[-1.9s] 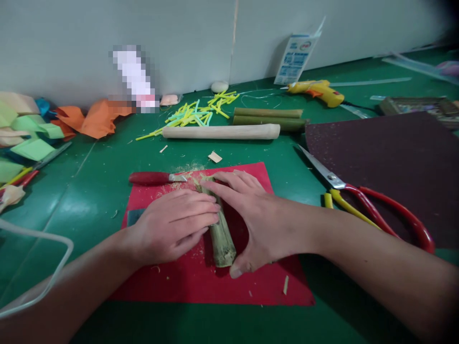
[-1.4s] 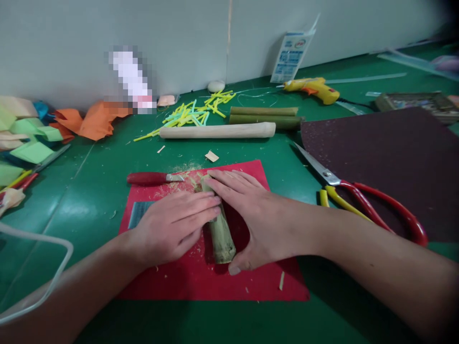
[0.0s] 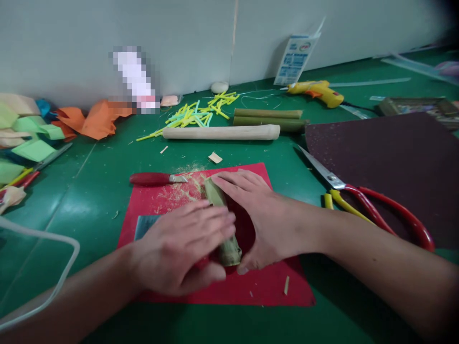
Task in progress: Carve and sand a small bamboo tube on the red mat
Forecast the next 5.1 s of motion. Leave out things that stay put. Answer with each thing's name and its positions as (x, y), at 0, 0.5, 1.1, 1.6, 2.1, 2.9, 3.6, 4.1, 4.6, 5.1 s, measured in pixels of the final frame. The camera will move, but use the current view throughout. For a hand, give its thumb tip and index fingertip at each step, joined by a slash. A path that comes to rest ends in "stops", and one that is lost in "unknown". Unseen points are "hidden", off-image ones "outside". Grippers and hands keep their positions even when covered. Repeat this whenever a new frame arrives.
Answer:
folded blue-gray sandpaper strip: (147, 226) (149, 212) (145, 219) (150, 213) (159, 231) (165, 215) (162, 216) (162, 221) (166, 216) (162, 209)
left hand: (221, 265)/(233, 226) (217, 257)/(227, 214) (219, 250)/(231, 216) (221, 262)/(230, 215) (217, 290)/(234, 243) (204, 258)/(224, 257) (214, 271)/(228, 265) (221, 270)/(236, 258) (227, 264)/(241, 256) (208, 259)/(221, 252)
right hand: (240, 266)/(214, 180) (241, 270)/(213, 177) (242, 272)/(213, 180) (242, 271)/(211, 177) (241, 274)/(212, 178) (240, 276)/(212, 180) (242, 275)/(212, 181) (243, 272)/(211, 182) (242, 268)/(212, 181) (240, 269)/(212, 181)

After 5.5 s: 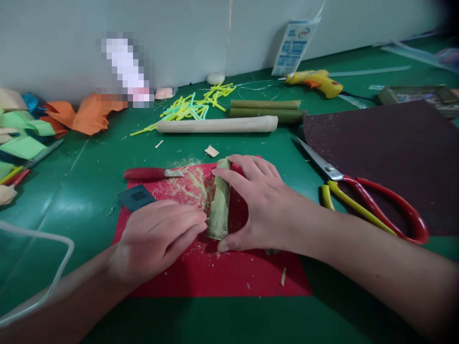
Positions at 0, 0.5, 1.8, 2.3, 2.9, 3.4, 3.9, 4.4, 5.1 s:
short green bamboo tube: (219, 201) (221, 204) (226, 205) (227, 212) (227, 214) (224, 218) (223, 219) (230, 213) (233, 213)
folded blue-gray sandpaper strip: (141, 199) (180, 228) (185, 225) (187, 218) (186, 221) (187, 229) (155, 190) (139, 202) (181, 233)
left hand: (202, 226)/(204, 218) (201, 224)/(203, 217) (198, 223)/(202, 219) (197, 222)/(202, 220) (196, 220)/(203, 205) (189, 224)/(204, 219) (191, 225)/(205, 221) (197, 231)/(209, 226) (201, 238)/(211, 224)
right hand: (222, 251)/(216, 174) (222, 253)/(211, 191) (222, 206)/(217, 205) (216, 219)/(208, 207) (215, 215)/(210, 208) (216, 215)/(211, 217) (220, 224)/(210, 217) (228, 233)/(222, 213) (223, 230)/(220, 211)

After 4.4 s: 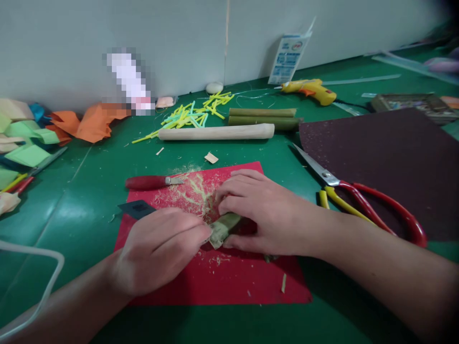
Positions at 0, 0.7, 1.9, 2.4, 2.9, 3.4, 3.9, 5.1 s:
folded blue-gray sandpaper strip: (141, 209) (181, 240) (182, 237) (183, 235) (176, 237) (173, 237) (174, 236) (187, 232)
left hand: (197, 238)/(208, 233) (200, 245)/(211, 231) (200, 234)/(208, 218) (201, 234)/(209, 218) (198, 237)/(207, 223) (194, 239)/(204, 224) (195, 239)/(205, 222) (184, 226)/(198, 222)
right hand: (227, 240)/(221, 220) (223, 237)/(219, 217) (215, 232)/(216, 214) stops

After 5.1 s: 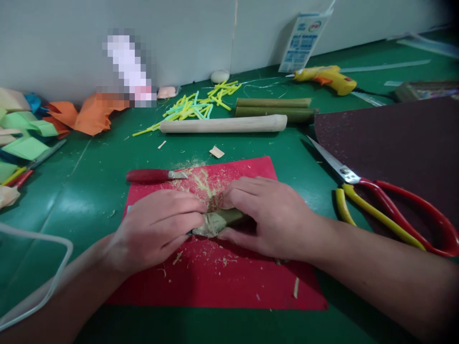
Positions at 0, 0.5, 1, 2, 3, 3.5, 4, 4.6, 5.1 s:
folded blue-gray sandpaper strip: (192, 232) (195, 241) (194, 237) (189, 226) (192, 225) (177, 224) (181, 230) (182, 236) (181, 234)
left hand: (188, 226)/(203, 222) (196, 227)/(206, 226) (194, 226)/(206, 228) (196, 226)/(208, 227) (192, 219)/(203, 215) (192, 224)/(198, 212) (206, 237)/(203, 221) (204, 236)/(207, 224) (208, 239)/(207, 224)

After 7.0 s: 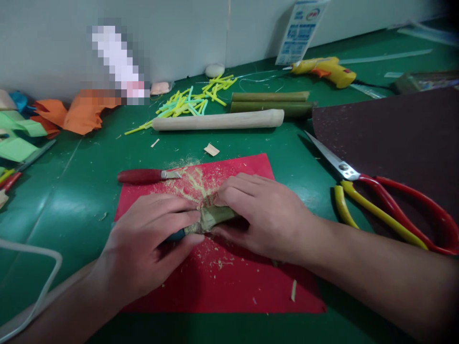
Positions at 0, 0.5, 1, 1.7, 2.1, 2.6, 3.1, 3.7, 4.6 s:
folded blue-gray sandpaper strip: (173, 237) (174, 234) (172, 236) (176, 238) (173, 244) (160, 221) (170, 236) (174, 238) (170, 231)
left hand: (197, 236)/(200, 217) (198, 235)/(201, 218) (198, 235)/(203, 219) (198, 238)/(202, 223) (198, 237)/(202, 222) (195, 220)/(196, 206) (201, 235)/(204, 220) (202, 236)/(206, 221) (198, 226)/(203, 215)

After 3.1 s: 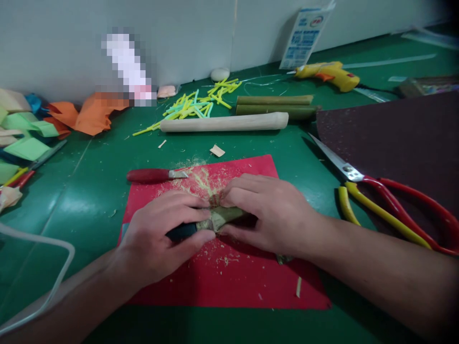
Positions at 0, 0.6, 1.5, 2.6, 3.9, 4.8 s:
folded blue-gray sandpaper strip: (179, 232) (183, 233) (179, 227) (177, 230) (181, 219) (183, 222)
left hand: (209, 232)/(211, 218) (210, 233)/(214, 218) (206, 224)/(211, 213) (203, 231)/(206, 217) (203, 236)/(205, 219) (203, 240)/(205, 221)

